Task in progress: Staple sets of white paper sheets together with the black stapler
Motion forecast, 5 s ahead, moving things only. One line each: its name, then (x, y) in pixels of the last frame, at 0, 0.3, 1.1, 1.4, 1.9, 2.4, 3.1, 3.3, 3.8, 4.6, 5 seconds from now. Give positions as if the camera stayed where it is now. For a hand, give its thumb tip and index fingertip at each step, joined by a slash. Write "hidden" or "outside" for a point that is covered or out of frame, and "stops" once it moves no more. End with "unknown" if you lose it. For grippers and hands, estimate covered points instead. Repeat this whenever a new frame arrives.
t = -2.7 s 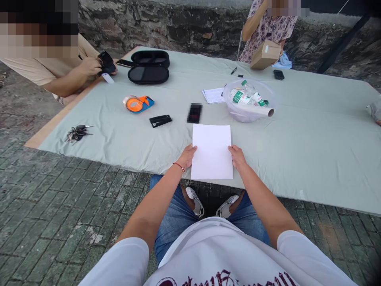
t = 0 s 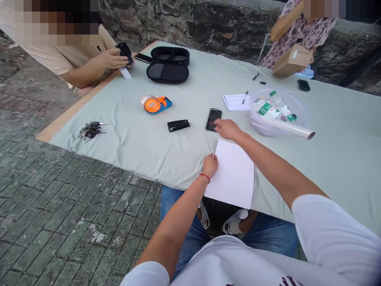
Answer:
stack of white paper sheets: (231, 173) (223, 193) (226, 187) (228, 187) (227, 190) (226, 189) (225, 190) (225, 188) (216, 186) (238, 156) (247, 145)
black stapler: (178, 126) (179, 128) (229, 150) (229, 150) (230, 149) (230, 150) (230, 152) (231, 151) (249, 148) stops
left hand: (215, 156)/(218, 160) (212, 162)/(214, 168) (215, 170)/(211, 175) (216, 170)/(211, 174) (216, 169)/(212, 170) (217, 168)/(211, 170) (216, 169)/(210, 171) (215, 169)/(210, 173) (200, 176)/(198, 181) (212, 160)/(211, 154) (221, 160)/(220, 162)
right hand: (219, 128)/(216, 125) (183, 127)/(177, 124) (235, 149)/(226, 149) (235, 148)/(226, 149) (234, 148)/(225, 149) (221, 137)/(218, 135) (221, 139)/(218, 137) (221, 138)/(219, 138) (254, 137)/(244, 141) (266, 162)/(261, 158) (263, 164)/(255, 159)

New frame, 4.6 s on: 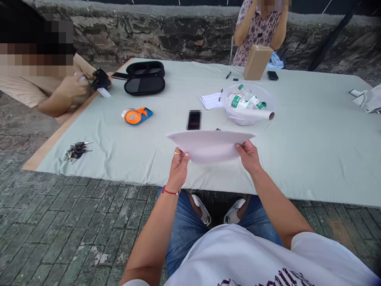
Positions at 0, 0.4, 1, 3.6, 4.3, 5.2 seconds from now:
stack of white paper sheets: (212, 145) (220, 135) (212, 166) (213, 174) (211, 175) (219, 148)
left hand: (189, 153)/(189, 149) (199, 152)/(200, 155) (199, 166)/(198, 167) (201, 167)/(198, 164) (201, 169)/(197, 163) (205, 158)/(202, 147)
right hand: (237, 146)/(233, 143) (236, 149)/(231, 146) (225, 164)/(223, 162) unknown

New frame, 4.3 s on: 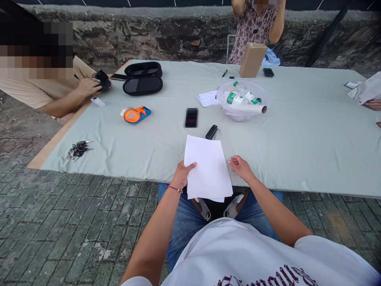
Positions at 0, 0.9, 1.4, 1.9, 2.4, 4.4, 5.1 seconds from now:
stack of white paper sheets: (207, 168) (213, 141) (215, 143) (216, 152) (218, 166) (225, 159) (224, 141)
left hand: (197, 163)/(194, 158) (199, 151)/(197, 141) (199, 151)/(198, 148) (196, 147)/(197, 150) (204, 154)/(206, 155) (207, 143)/(209, 142) (203, 140)/(203, 132)
right hand: (228, 161)/(229, 159) (229, 153)/(228, 144) (227, 150)/(226, 145) (229, 151)/(227, 151) (233, 157)/(230, 155) (241, 150)/(237, 149) (244, 141)/(238, 138)

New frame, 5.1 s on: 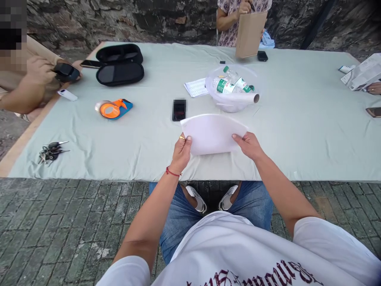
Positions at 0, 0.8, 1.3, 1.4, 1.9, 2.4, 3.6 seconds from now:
stack of white paper sheets: (213, 134) (207, 172) stops
black stapler: (201, 124) (201, 124) (199, 130) stops
left hand: (189, 135)/(190, 126) (192, 152)/(192, 153) (196, 150)/(195, 149) stops
right hand: (235, 134)/(229, 130) (230, 139)/(227, 141) (201, 132)/(196, 132) (202, 133)/(198, 135) (201, 135)/(196, 138) (202, 135)/(194, 137) (203, 134)/(194, 135)

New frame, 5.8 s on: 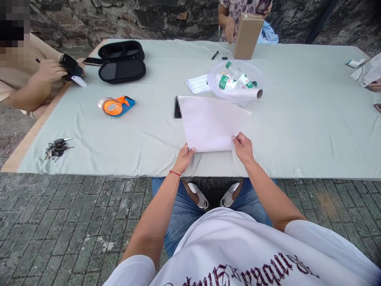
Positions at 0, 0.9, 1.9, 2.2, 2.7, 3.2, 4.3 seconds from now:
stack of white paper sheets: (213, 125) (216, 139) (212, 133) (212, 133) (212, 133) (212, 134) (211, 158)
left hand: (196, 148)/(196, 141) (202, 153)/(202, 150) (201, 157)/(201, 151) (201, 158)/(201, 152) (201, 157)/(201, 152) (200, 157)/(201, 152) (194, 145)/(194, 146)
right hand: (234, 136)/(232, 141) (230, 143)/(229, 140) (228, 152)/(226, 149) (228, 153)/(226, 149) (227, 153)/(226, 150) (227, 153)/(227, 152) (230, 178)/(230, 177)

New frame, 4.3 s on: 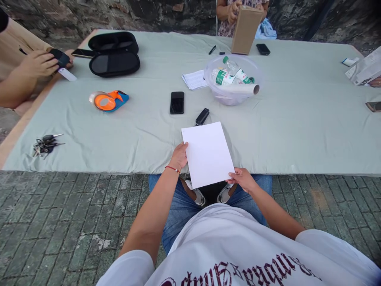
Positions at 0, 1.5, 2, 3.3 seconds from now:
stack of white paper sheets: (208, 154) (208, 158) (208, 159) (209, 163)
right hand: (227, 174)/(226, 173) (224, 134)/(225, 140) (225, 133)/(226, 135) (224, 133)/(224, 136)

